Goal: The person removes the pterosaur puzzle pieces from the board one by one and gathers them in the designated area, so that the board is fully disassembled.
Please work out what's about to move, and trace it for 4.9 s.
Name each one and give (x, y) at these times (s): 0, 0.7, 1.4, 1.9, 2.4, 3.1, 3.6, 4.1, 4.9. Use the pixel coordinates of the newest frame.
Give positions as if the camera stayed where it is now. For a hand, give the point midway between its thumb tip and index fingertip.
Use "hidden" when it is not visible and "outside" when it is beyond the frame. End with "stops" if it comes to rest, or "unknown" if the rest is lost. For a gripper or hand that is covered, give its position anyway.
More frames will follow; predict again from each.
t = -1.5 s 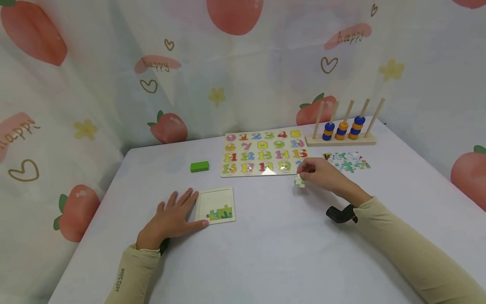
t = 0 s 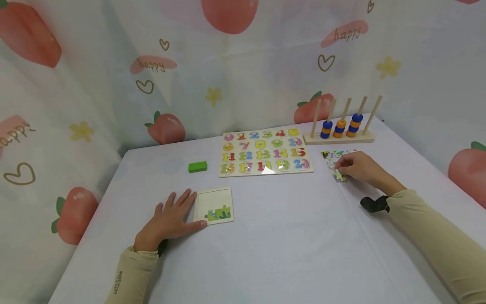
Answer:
green and teal edge puzzle piece: (213, 215) (213, 215) (213, 215) (213, 215) (213, 215) (213, 215) (213, 215) (212, 214) (229, 207)
right hand: (346, 169) (337, 164) (298, 167) (270, 178) (245, 192) (227, 206) (225, 211) (223, 210) (241, 200)

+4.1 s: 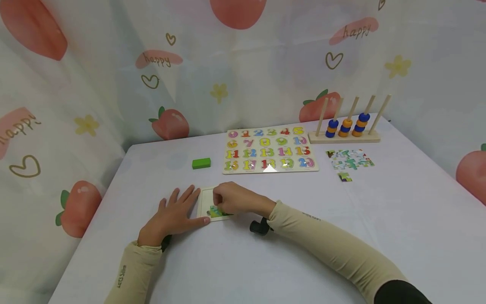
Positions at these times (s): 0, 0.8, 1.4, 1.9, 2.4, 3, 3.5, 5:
green and teal edge puzzle piece: (215, 211) (232, 205) (256, 192) (271, 189) (288, 182) (318, 175) (348, 168) (360, 177)
right hand: (227, 207) (245, 198) (266, 187) (282, 182) (299, 176) (327, 169) (358, 162) (366, 165)

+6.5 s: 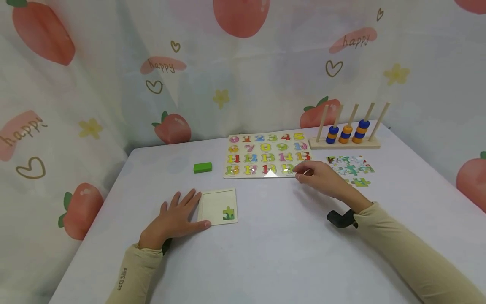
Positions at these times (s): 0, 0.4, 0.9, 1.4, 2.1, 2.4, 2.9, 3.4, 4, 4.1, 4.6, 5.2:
green leafy corner puzzle piece: (229, 214) (229, 214) (229, 214) (229, 214) (229, 214) (229, 214) (228, 213) (233, 209) (250, 203) (253, 203) (270, 196) (297, 187)
right hand: (302, 175) (283, 182) (264, 192) (248, 200) (236, 212) (236, 214) (237, 210) (241, 203) (258, 196) (261, 195) (279, 189) (305, 180)

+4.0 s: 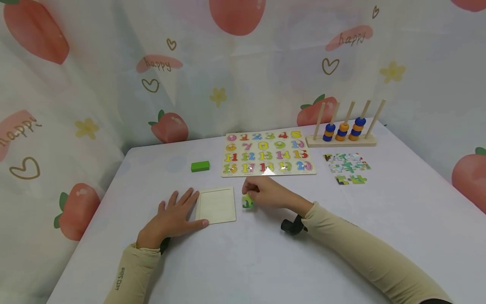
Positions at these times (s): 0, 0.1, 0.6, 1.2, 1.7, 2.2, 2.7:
green leafy corner puzzle piece: (248, 202) (251, 201) (268, 194) (295, 185) (330, 177) (358, 177) (373, 178)
right hand: (255, 194) (259, 193) (276, 187) (302, 178) (334, 170) (362, 170) (378, 170)

